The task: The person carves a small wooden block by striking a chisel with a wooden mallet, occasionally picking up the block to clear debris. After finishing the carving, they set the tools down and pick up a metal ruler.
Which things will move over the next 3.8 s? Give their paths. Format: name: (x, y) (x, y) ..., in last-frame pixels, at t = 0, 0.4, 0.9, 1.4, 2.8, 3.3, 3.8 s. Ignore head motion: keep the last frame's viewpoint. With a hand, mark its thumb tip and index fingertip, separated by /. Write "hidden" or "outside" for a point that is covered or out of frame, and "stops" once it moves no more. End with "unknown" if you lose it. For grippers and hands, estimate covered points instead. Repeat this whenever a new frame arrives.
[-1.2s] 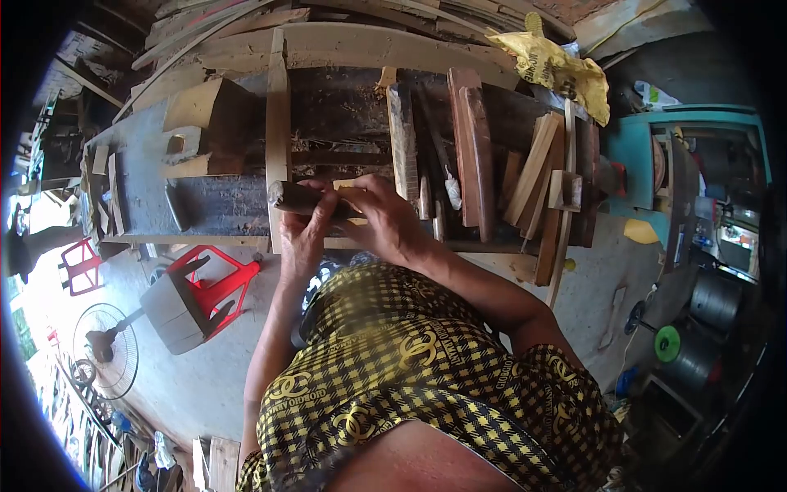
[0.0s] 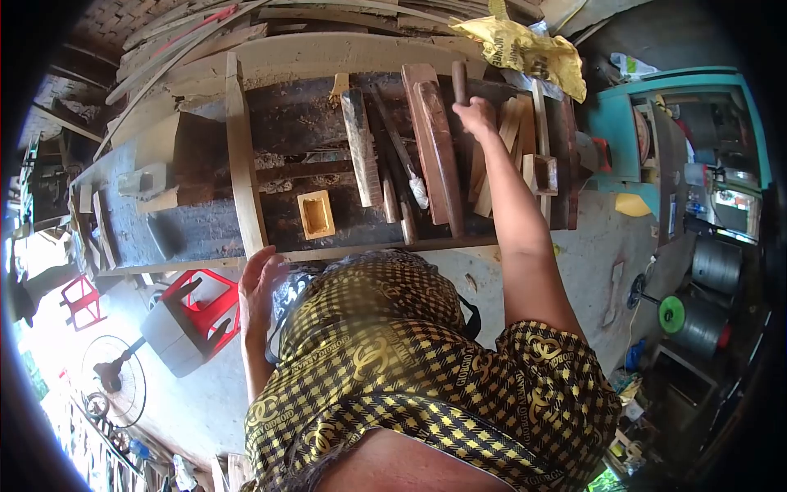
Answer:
metal ruler: (396, 140) (396, 140) (396, 140) (394, 133) (398, 145) (394, 145) (423, 185)
left hand: (273, 260)/(274, 249) (286, 259)/(285, 249) (301, 252)/(299, 242) (302, 263)/(299, 252) (326, 239)/(295, 211) (334, 239)/(295, 205) (323, 248)/(298, 206)
right hand: (452, 107)/(464, 107) (460, 112)/(464, 116) (399, 166)/(398, 159) (403, 152)/(406, 145) (396, 184)/(390, 181) (394, 187)/(388, 183) (418, 241)/(417, 230)

